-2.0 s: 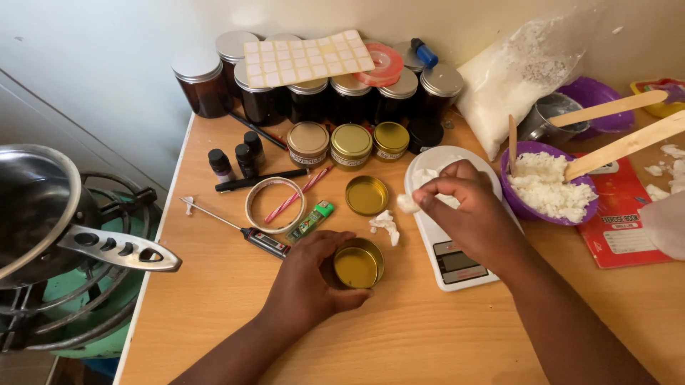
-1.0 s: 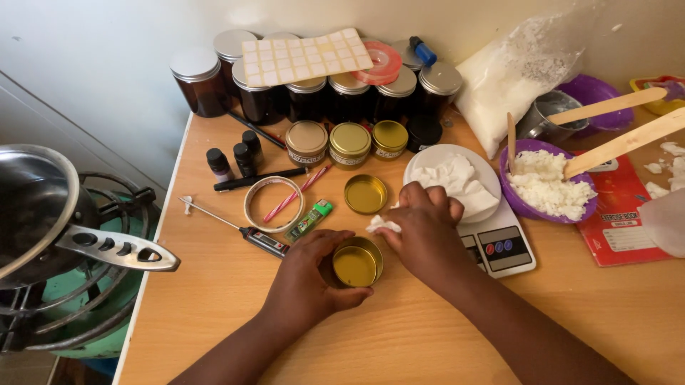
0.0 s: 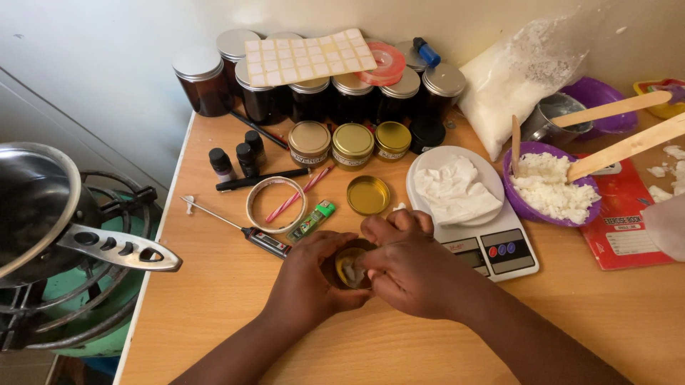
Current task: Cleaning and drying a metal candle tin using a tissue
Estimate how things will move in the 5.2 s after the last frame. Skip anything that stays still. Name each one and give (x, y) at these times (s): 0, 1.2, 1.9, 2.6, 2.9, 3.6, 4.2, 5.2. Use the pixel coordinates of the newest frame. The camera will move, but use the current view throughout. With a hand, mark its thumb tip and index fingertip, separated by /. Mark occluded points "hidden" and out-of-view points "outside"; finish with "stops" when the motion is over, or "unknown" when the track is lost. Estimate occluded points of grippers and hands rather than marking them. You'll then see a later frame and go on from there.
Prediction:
open gold metal candle tin: (351, 265) (347, 265) (349, 264) (353, 261) (349, 250) (348, 238) (348, 251) (343, 235)
small torn tissue scrap: (352, 273) (347, 251) hidden hidden (357, 290) (339, 270) hidden (338, 281)
left hand: (371, 290)/(365, 241) (361, 294)/(360, 239) (365, 289)/(365, 242) (374, 287)/(354, 238) (367, 280)/(344, 224) (357, 271)/(344, 227) (348, 262)/(347, 227) (342, 255)/(339, 218)
right hand: (378, 276)/(380, 283) (353, 269)/(355, 265) (353, 276)/(356, 266) (350, 305)/(368, 297) (359, 306)/(339, 282) (396, 254)/(318, 250) (343, 339)/(343, 277) (405, 270)/(333, 270)

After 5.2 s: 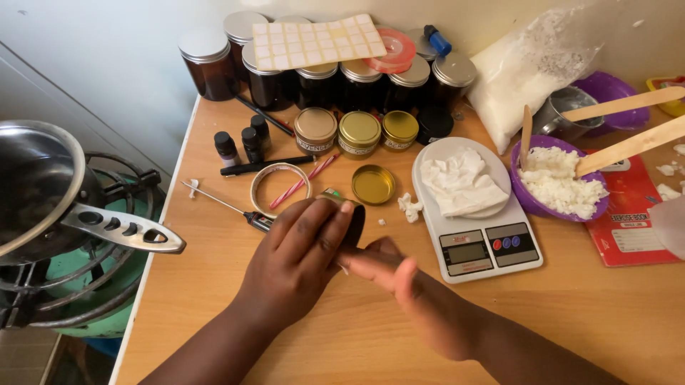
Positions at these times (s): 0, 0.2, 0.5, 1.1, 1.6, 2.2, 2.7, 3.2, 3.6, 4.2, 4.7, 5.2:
open gold metal candle tin: (350, 222) (351, 214) (350, 219) (327, 265) (166, 172) hidden hidden (42, 184) stops
small torn tissue scrap: (344, 268) (375, 218) (353, 248) (338, 253) (371, 236) (356, 244) (358, 246) (361, 239) (370, 220) (364, 222) (369, 223) (372, 225)
small crumpled tissue scrap: (410, 207) (410, 207) (410, 207) (410, 207) (410, 207) (410, 207) (410, 207) (410, 207) (410, 207) (410, 207) (392, 217) (374, 226)
left hand: (348, 243)/(346, 205) (351, 247)/(360, 216) (348, 245)/(351, 211) (329, 299)/(343, 258) (191, 215)/(170, 146) (7, 233)/outside (67, 207)/(73, 193) (35, 137)/outside (337, 222)/(318, 178) (371, 255)/(369, 222) (316, 230)/(324, 209) (282, 208)/(287, 186)
right hand: (412, 259)/(337, 259) (455, 190)/(380, 203) (426, 221)/(337, 234) (354, 326)/(354, 266) (379, 239)/(374, 231) (364, 246)/(357, 238) (365, 248)/(358, 239) (369, 241)/(363, 231) (377, 223)/(377, 211) (363, 236)/(364, 218) (406, 228)/(406, 218) (380, 229)/(372, 219)

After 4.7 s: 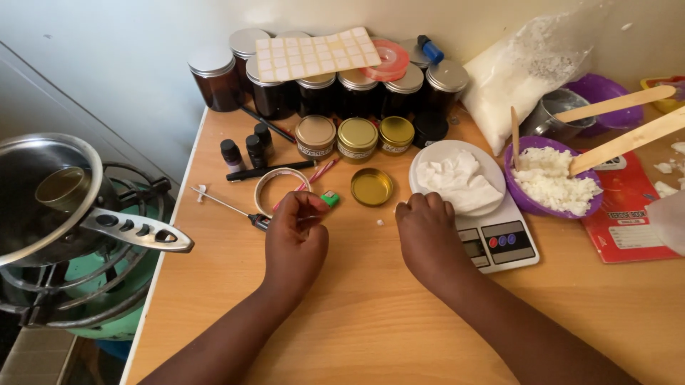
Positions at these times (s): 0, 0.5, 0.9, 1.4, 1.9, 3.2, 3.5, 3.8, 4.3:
large white tissue: (458, 182) (458, 182) (458, 182) (458, 182) (458, 182) (458, 182) (458, 182) (457, 166) (449, 169)
small torn tissue scrap: (367, 223) (371, 224) (329, 237) (346, 290) (362, 245) hidden hidden hidden hidden
small crumpled tissue scrap: (387, 215) (371, 224) (328, 237) (346, 290) (363, 245) hidden hidden hidden hidden
left hand: (316, 229)/(323, 209) (284, 208)/(287, 187) (270, 200)/(271, 178) (287, 207)/(292, 185) (341, 216)/(348, 200) (363, 248)/(369, 234) (364, 247)/(370, 233) (366, 241)/(371, 231) (358, 219)/(383, 221)
right hand: (404, 227)/(405, 217) (379, 228)/(370, 219) (327, 258)/(323, 243) (357, 291)/(348, 280) (374, 249)/(364, 231) unknown

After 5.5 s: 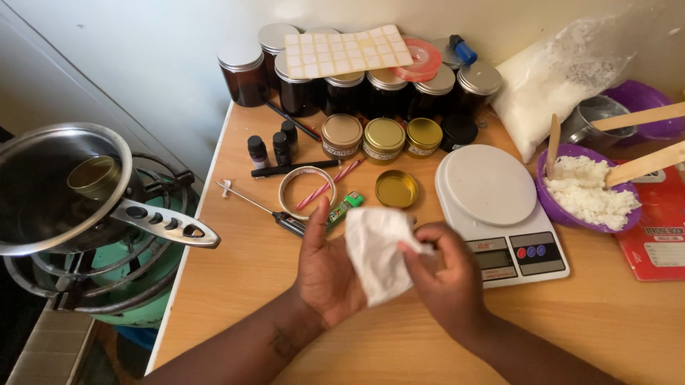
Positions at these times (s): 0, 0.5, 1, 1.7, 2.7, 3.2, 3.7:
large white tissue: (382, 252) (385, 246) (406, 230) (423, 239) (399, 243) stops
left hand: (329, 201)/(398, 212) (392, 247)/(394, 231) (382, 235)/(379, 207) (436, 333)/(436, 265) (109, 173)/(107, 174) (79, 174)/(84, 171) unknown
right hand: (405, 247)/(414, 243) (406, 229)/(379, 228) (407, 219)/(403, 211) (423, 214)/(427, 235) (419, 211)/(384, 210) stops

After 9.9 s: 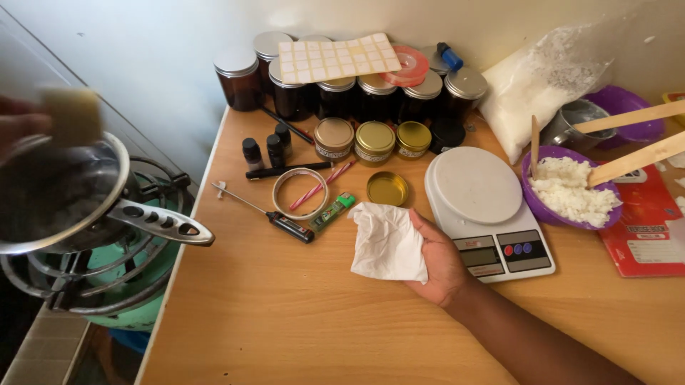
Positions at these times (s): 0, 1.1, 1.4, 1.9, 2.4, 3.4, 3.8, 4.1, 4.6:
open gold metal candle tin: (72, 115) (407, 218) (410, 227) (403, 236) (400, 229) (402, 230) (400, 230) (373, 205) (367, 218)
large white tissue: (387, 244) (426, 199) (414, 248) (420, 266) (380, 246) (372, 228) (413, 266) (421, 217) (413, 218)
left hand: (71, 121)/(71, 110) (399, 237)/(401, 248) (381, 250)/(394, 248) (391, 231)/(401, 231) (344, 200)/(380, 208) (399, 259)/(372, 188) (402, 265)/(385, 205) (386, 237)/(367, 186) (395, 251)/(358, 185)
right hand: (408, 210)/(377, 210) (442, 201)/(433, 191) (426, 193)/(398, 199) (403, 203)/(377, 232) (403, 211)/(381, 219) (410, 209)/(385, 222) (403, 198)/(383, 213) (435, 199)/(416, 188) (424, 256)/(403, 263)

